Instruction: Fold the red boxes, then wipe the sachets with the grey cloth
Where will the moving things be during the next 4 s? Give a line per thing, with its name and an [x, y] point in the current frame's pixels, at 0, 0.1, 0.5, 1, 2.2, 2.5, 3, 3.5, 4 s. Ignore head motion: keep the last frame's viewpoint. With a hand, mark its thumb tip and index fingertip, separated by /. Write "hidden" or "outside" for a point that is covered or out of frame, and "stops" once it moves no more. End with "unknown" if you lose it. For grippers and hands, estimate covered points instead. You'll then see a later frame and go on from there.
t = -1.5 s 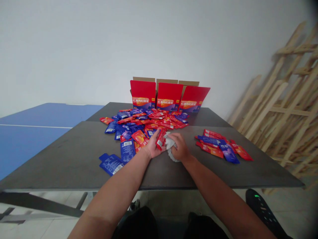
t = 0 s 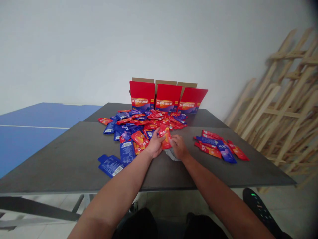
grey cloth: [172, 155] [172, 155] [172, 155] [172, 155] [172, 155] [172, 155] [171, 148] [166, 149] [174, 145]
red sachet: [165, 137] [166, 137] [192, 122] hidden [198, 132] stops
blue sachet: hidden hidden hidden hidden [176, 119] [162, 131] [157, 133] [162, 132] [167, 144]
left hand: [167, 137]/[160, 127] [168, 138]/[160, 127] [168, 137]/[166, 131] [170, 140]/[170, 134] [169, 137]/[170, 136] [163, 131]/[166, 132] [157, 129]/[159, 128] [162, 131]/[164, 131] [167, 136]/[171, 138]
right hand: [170, 140]/[169, 142] [170, 140]/[169, 143] [193, 127]/[190, 129] unknown

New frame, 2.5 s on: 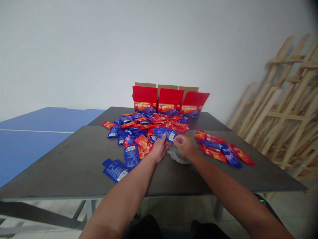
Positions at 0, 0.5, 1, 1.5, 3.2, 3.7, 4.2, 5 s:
grey cloth: [178, 155] [174, 152] [171, 152] [179, 148] [171, 150] [178, 147] [178, 147] [179, 149]
blue sachet: [165, 134] [160, 136] [165, 136] [170, 147] [165, 138] [168, 148] [163, 137] [170, 147]
left hand: [167, 134]/[169, 136] [161, 132]/[162, 132] [165, 134]/[168, 134] [171, 140]/[175, 142] [164, 137]/[166, 143] [171, 141]/[172, 146] [164, 136]/[163, 136] [171, 140]/[173, 140]
right hand: [173, 140]/[174, 141] [171, 148]/[170, 141] [172, 154]/[164, 152] [180, 144]/[174, 138] [169, 156]/[162, 153] [178, 143]/[176, 137] [180, 141]/[179, 137] [179, 145]/[174, 139]

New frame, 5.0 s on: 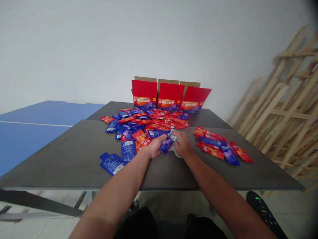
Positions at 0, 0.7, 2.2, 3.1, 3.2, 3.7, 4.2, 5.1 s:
grey cloth: [175, 145] [164, 147] [168, 146] [170, 151] stops
blue sachet: [167, 143] [165, 134] [164, 144] [166, 137] [166, 137] [200, 124] [210, 135] hidden
left hand: [168, 136]/[171, 136] [161, 130]/[170, 137] [168, 135]/[168, 142] [164, 133]/[170, 134] [165, 133]/[171, 133] [170, 135]/[172, 131] [174, 142]/[177, 138] [174, 142]/[177, 138]
right hand: [177, 141]/[172, 135] [165, 152]/[157, 145] [170, 145]/[163, 138] [173, 135]/[171, 138] [171, 136]/[170, 139] [203, 125]/[201, 128] [201, 130]/[203, 130] [181, 130]/[181, 130]

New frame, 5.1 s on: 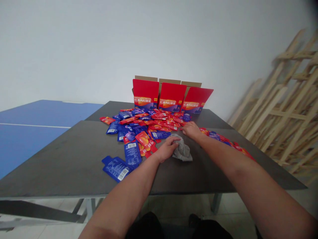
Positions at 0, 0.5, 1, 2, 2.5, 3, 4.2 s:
grey cloth: [182, 149] [182, 149] [179, 151] [175, 154] [181, 146] [170, 152] [172, 152]
red sachet: [181, 125] [184, 130] [168, 140] [168, 140] [172, 147] [165, 140] [169, 136]
left hand: [178, 144]/[181, 140] [172, 135]/[176, 135] [166, 131]/[174, 134] [168, 132]/[177, 135] [173, 138]/[178, 141] [167, 132]/[175, 137] [169, 136]/[174, 141]
right hand: [183, 131]/[183, 131] [187, 118]/[189, 123] [179, 134]/[176, 133] [172, 150]/[168, 146] [182, 137]/[181, 134] [165, 154]/[163, 149] [165, 150]/[164, 147]

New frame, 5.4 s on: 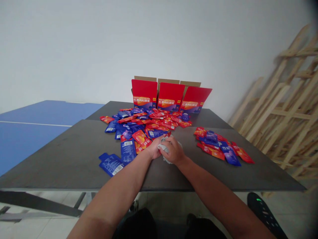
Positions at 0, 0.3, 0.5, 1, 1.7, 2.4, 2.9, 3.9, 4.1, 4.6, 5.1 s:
grey cloth: [166, 150] [172, 146] [175, 144] [172, 145] [173, 150] [177, 143] [172, 148] [165, 150] [168, 150] [178, 144] [171, 150]
red sachet: [166, 135] [164, 147] [166, 145] [159, 135] [165, 140] [165, 142] [165, 145] [166, 138] [166, 137] [168, 145] [165, 136]
left hand: [167, 135]/[169, 140] [170, 137]/[171, 142] [171, 138]/[172, 141] [160, 132]/[163, 130] [166, 133]/[169, 132] [165, 133]/[172, 136] [168, 134]/[174, 141] unknown
right hand: [161, 147]/[160, 144] [171, 136]/[172, 134] [178, 133]/[179, 132] [177, 133]/[178, 133] [167, 142]/[167, 140] [177, 134]/[178, 133] [169, 138]/[170, 137] [159, 151]/[159, 149] [164, 143]/[164, 141] [179, 132]/[181, 133] [171, 137]/[169, 137]

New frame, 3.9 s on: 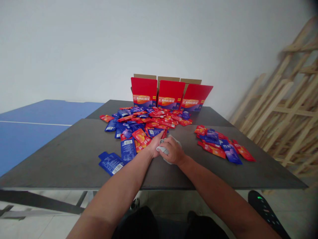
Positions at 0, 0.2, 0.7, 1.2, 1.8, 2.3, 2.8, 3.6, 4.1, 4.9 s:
grey cloth: [165, 149] [168, 149] [179, 143] [171, 149] [171, 149] [171, 149] [171, 149] [171, 149] [171, 149] [167, 149]
red sachet: [166, 137] [166, 136] [168, 144] [166, 135] [188, 124] [218, 133] [219, 133] [221, 135] stops
red sachet: [185, 122] [185, 122] [185, 122] [185, 122] [185, 122] [185, 122] [185, 122] [180, 122] [181, 119] [155, 131]
right hand: [159, 150]/[159, 147] [164, 142]/[165, 140] [179, 131]/[181, 131] [172, 136]/[169, 136] [189, 124]/[188, 126] [218, 134]/[220, 136] [211, 129]/[213, 131] [181, 125]/[184, 124] [187, 121]/[188, 123] [162, 148]/[163, 138]

